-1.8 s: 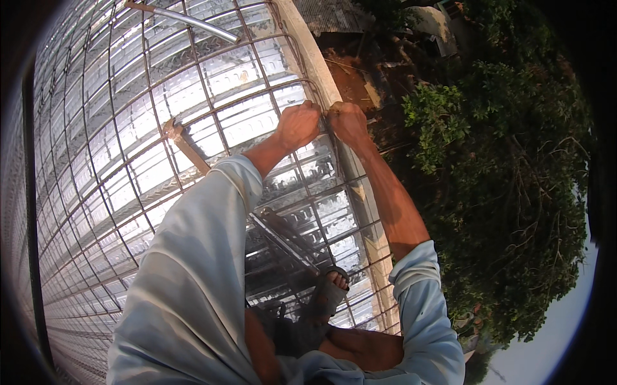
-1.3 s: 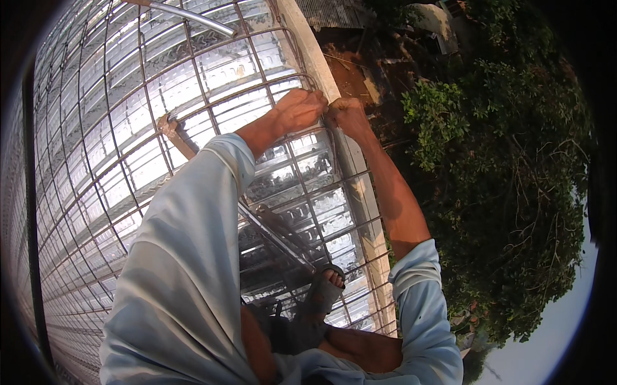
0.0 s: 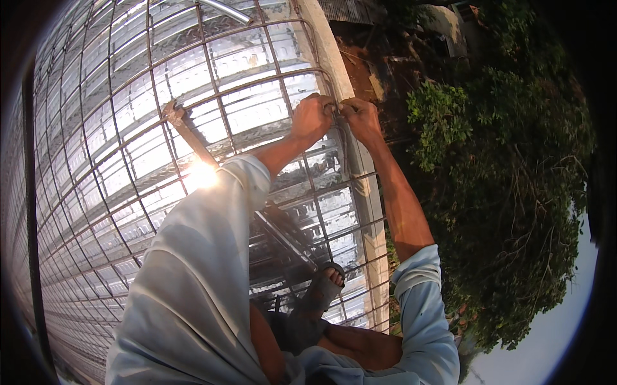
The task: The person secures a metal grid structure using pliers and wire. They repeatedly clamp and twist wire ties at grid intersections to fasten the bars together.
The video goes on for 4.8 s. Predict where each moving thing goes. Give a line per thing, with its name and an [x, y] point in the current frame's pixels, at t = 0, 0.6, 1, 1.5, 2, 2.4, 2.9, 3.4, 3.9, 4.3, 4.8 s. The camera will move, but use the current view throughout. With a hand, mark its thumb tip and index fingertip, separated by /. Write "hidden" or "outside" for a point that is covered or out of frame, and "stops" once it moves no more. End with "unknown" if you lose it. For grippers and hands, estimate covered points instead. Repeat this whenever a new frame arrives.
long steel tie-wire pliers: [284, 225] [284, 225] [284, 225] [284, 225] [284, 225] [284, 225] [284, 225] [284, 225] [284, 225] [293, 227] [335, 224]
left hand: [329, 106]/[331, 103] [328, 104]/[332, 100] [333, 108]/[340, 101] [333, 107]/[332, 89] [333, 109]/[333, 91] [331, 112]/[332, 90] [332, 112]/[330, 88] [336, 114]/[335, 90] [335, 111]/[334, 102] [336, 114]/[335, 91] [332, 114]/[333, 91]
right hand: [340, 105]/[341, 108] [343, 109]/[341, 106] [351, 112]/[344, 108] [348, 104]/[346, 102] [351, 109]/[347, 103] [348, 101]/[343, 99] [345, 107]/[347, 104] [351, 102]/[350, 112] [287, 235]/[293, 211] [294, 234]/[297, 214] [341, 236]/[344, 245]

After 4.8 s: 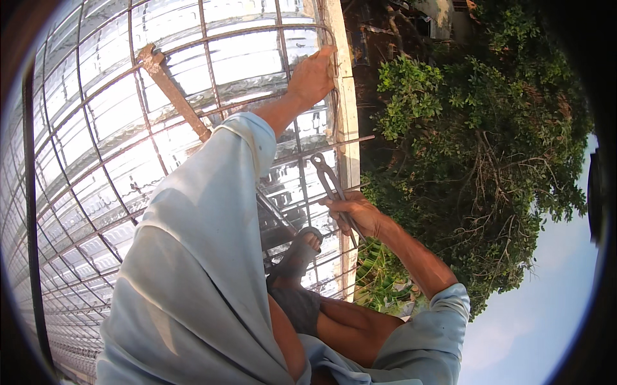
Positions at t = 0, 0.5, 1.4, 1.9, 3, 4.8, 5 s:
long steel tie-wire pliers: [335, 191] [394, 90] [376, 54] [379, 59] [378, 56] [377, 75] [364, 91]
left hand: [328, 74]/[332, 52] [328, 76]/[334, 54] [331, 73]/[334, 56] [329, 72]/[333, 56] [330, 74]/[335, 58] [327, 76]/[332, 61] [312, 75]/[318, 61]
right hand: [328, 201]/[329, 210] [419, 107]/[401, 80] [405, 66]/[364, 45] [400, 69]/[376, 51] [407, 68]/[392, 54] [384, 82]/[397, 89] [365, 99]/[378, 118]

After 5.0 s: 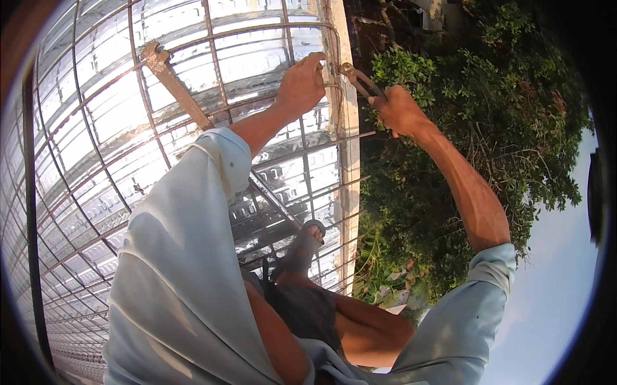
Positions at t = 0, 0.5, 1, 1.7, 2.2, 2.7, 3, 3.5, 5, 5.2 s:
long steel tie-wire pliers: [370, 90] [368, 97] [374, 91] [371, 84] [359, 103] [371, 88] [367, 91] [367, 94] [367, 101] [370, 94]
left hand: [318, 72]/[324, 59] [322, 78]/[329, 68] [320, 85]/[327, 71] [320, 82]/[329, 74] [322, 87]/[329, 80] [318, 89]/[323, 83] [320, 89]/[324, 83] [321, 90]/[326, 84] stops
right hand: [370, 98]/[382, 115] [380, 122]/[379, 94] [373, 97]/[383, 110] [386, 104]/[391, 100] [358, 118]/[363, 133] [385, 110]/[385, 86] [376, 100]/[384, 117] [387, 126]/[386, 100] [367, 123]/[374, 129] [388, 117]/[390, 104]

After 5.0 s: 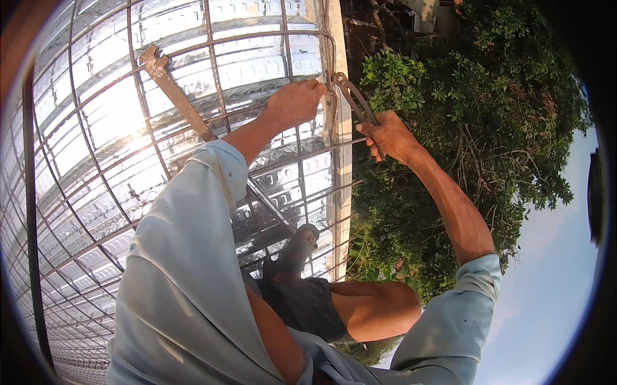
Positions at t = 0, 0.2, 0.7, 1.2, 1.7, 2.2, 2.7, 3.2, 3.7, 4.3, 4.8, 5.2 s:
long steel tie-wire pliers: [361, 109] [364, 103] [377, 94] [375, 94] [370, 105] [356, 112] [369, 103] [374, 102] [363, 115] [367, 122] [369, 116] [356, 120]
thin wire tie: [332, 81] [334, 80] [335, 77] [330, 73] [333, 78] [335, 82] [335, 80] [335, 80] [336, 82] [346, 75] hidden hidden
left hand: [314, 101]/[318, 93] [315, 101]/[320, 93] [310, 99]/[319, 91] [308, 94]/[316, 89] [310, 97]/[318, 92] [311, 98]/[319, 92] [313, 98]/[321, 92] [311, 98]/[319, 92] [311, 97]/[319, 92] [360, 89]/[353, 93] [356, 127]/[344, 129] [312, 136]/[310, 131]
right hand: [361, 130]/[367, 136] [381, 125]/[383, 112] [379, 94]/[391, 114] [388, 112]/[396, 118] [380, 127]/[383, 131] [353, 130]/[355, 141] [384, 127]/[387, 108] [379, 107]/[377, 118] [368, 135]/[368, 145] [365, 154]/[365, 164] [367, 141]/[376, 118] [356, 141]/[365, 119]

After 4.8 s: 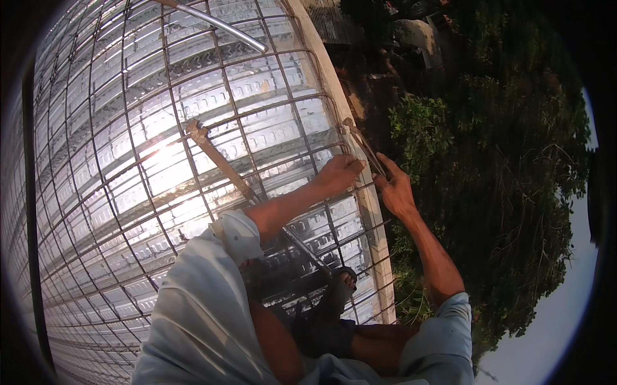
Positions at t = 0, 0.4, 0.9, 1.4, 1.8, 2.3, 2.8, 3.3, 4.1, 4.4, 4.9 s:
long steel tie-wire pliers: [366, 151] [363, 160] [333, 165] [306, 166] [292, 177] [289, 194] stops
short piece of binding wire: hidden hidden hidden hidden [199, 69] [240, 74] [301, 100] [299, 98] [331, 113] [334, 114] [332, 119]
left hand: [363, 166]/[357, 171] [330, 183]/[330, 180] [283, 118]/[283, 114] [186, 121]/[193, 110] [199, 62]/[200, 60] [231, 59]/[236, 60] [298, 86]/[300, 88] [280, 97]/[282, 98] [326, 120]/[323, 116] [325, 116]/[322, 114] [327, 126]/[319, 127]
right hand: [377, 176]/[382, 154] [371, 180]/[374, 158] [361, 183]/[359, 161] [335, 186]/[338, 171] [314, 199]/[317, 185] [306, 167]/[309, 160] [307, 106]/[303, 107] [327, 114]/[321, 111] [339, 116]/[336, 102] [337, 111]/[338, 96] [334, 114]/[337, 95]

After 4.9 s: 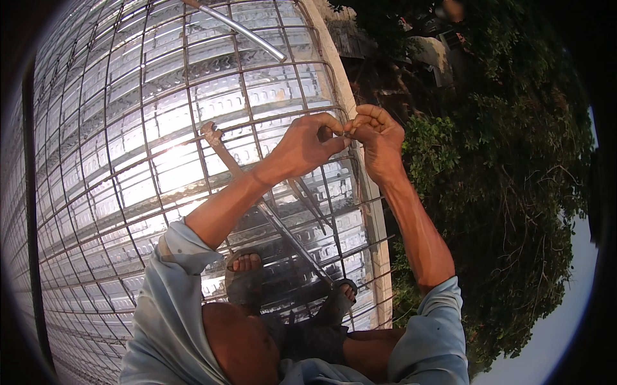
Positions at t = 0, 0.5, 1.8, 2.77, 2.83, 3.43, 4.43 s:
short piece of binding wire: [348, 133] [355, 125] [345, 116] [341, 132] [341, 130] [336, 140] [344, 125]
left hand: [343, 139]/[334, 140] [350, 131]/[354, 119] [338, 109]/[336, 110] [330, 137]/[332, 138] [327, 135]/[330, 137] [326, 139]/[332, 139] [328, 117]/[335, 123]
right hand: [350, 129]/[354, 110] [367, 119]/[376, 111] [356, 119]/[360, 107] [352, 129]/[354, 112] [352, 131]/[352, 112] [350, 135]/[348, 114] [352, 130]/[350, 118]

